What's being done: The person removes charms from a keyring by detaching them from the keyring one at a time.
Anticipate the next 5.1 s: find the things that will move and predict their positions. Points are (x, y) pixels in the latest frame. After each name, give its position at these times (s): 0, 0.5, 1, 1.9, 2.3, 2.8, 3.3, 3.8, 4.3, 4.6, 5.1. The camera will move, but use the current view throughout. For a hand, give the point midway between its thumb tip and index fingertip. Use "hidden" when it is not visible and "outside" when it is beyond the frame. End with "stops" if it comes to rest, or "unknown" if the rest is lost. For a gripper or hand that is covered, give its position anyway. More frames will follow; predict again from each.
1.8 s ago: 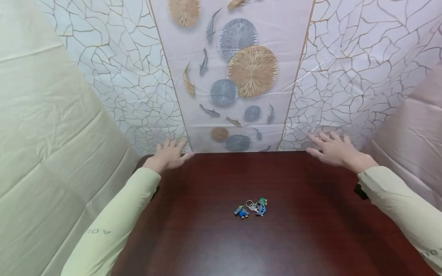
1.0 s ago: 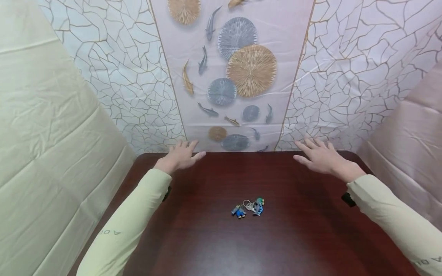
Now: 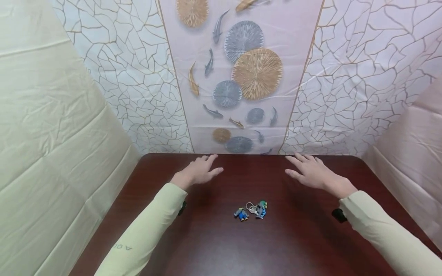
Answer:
metal keyring with blue and green charms: (251, 211) (251, 211) (251, 211) (251, 211) (251, 212) (251, 214) (251, 215) (251, 215) (252, 209) (253, 206) (254, 197)
left hand: (224, 161) (236, 174) (245, 182) (248, 203) (247, 205) (245, 209) (247, 212) (249, 210) (253, 204) (256, 199) (258, 190)
right hand: (290, 163) (282, 170) (275, 176) (262, 192) (257, 200) (255, 204) (258, 207) (258, 204) (259, 196) (258, 191) (260, 183)

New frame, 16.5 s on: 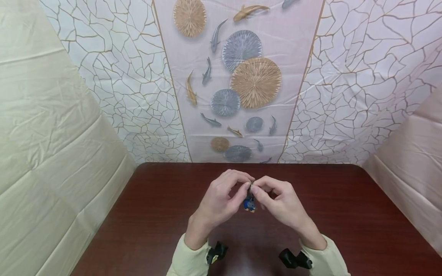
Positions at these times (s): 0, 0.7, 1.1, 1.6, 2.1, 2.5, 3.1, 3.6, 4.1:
small gray-blue charm: hidden hidden hidden (223, 189) (210, 189) (203, 192) (198, 200) (195, 205) (193, 208)
left hand: (254, 183) (249, 180) (245, 180) (232, 177) (219, 178) (211, 182) (206, 189) (203, 195) (197, 199)

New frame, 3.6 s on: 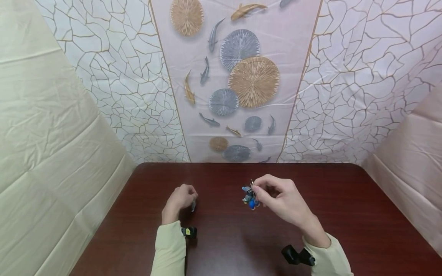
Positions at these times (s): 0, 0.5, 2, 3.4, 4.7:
left hand: (201, 195) (196, 199) (211, 183) (253, 190) (250, 191)

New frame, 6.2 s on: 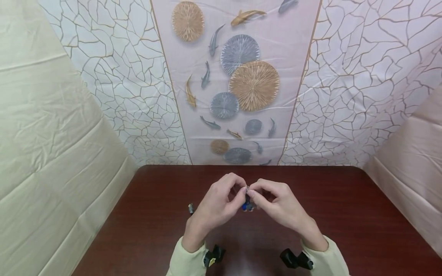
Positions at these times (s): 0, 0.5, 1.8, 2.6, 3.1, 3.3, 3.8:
metal keyring with blue and green charms: (248, 202) (249, 203) (254, 211) (250, 213) (247, 207) (248, 205) (249, 200)
left hand: (250, 189) (250, 190) (254, 199) (252, 198) (249, 193) stops

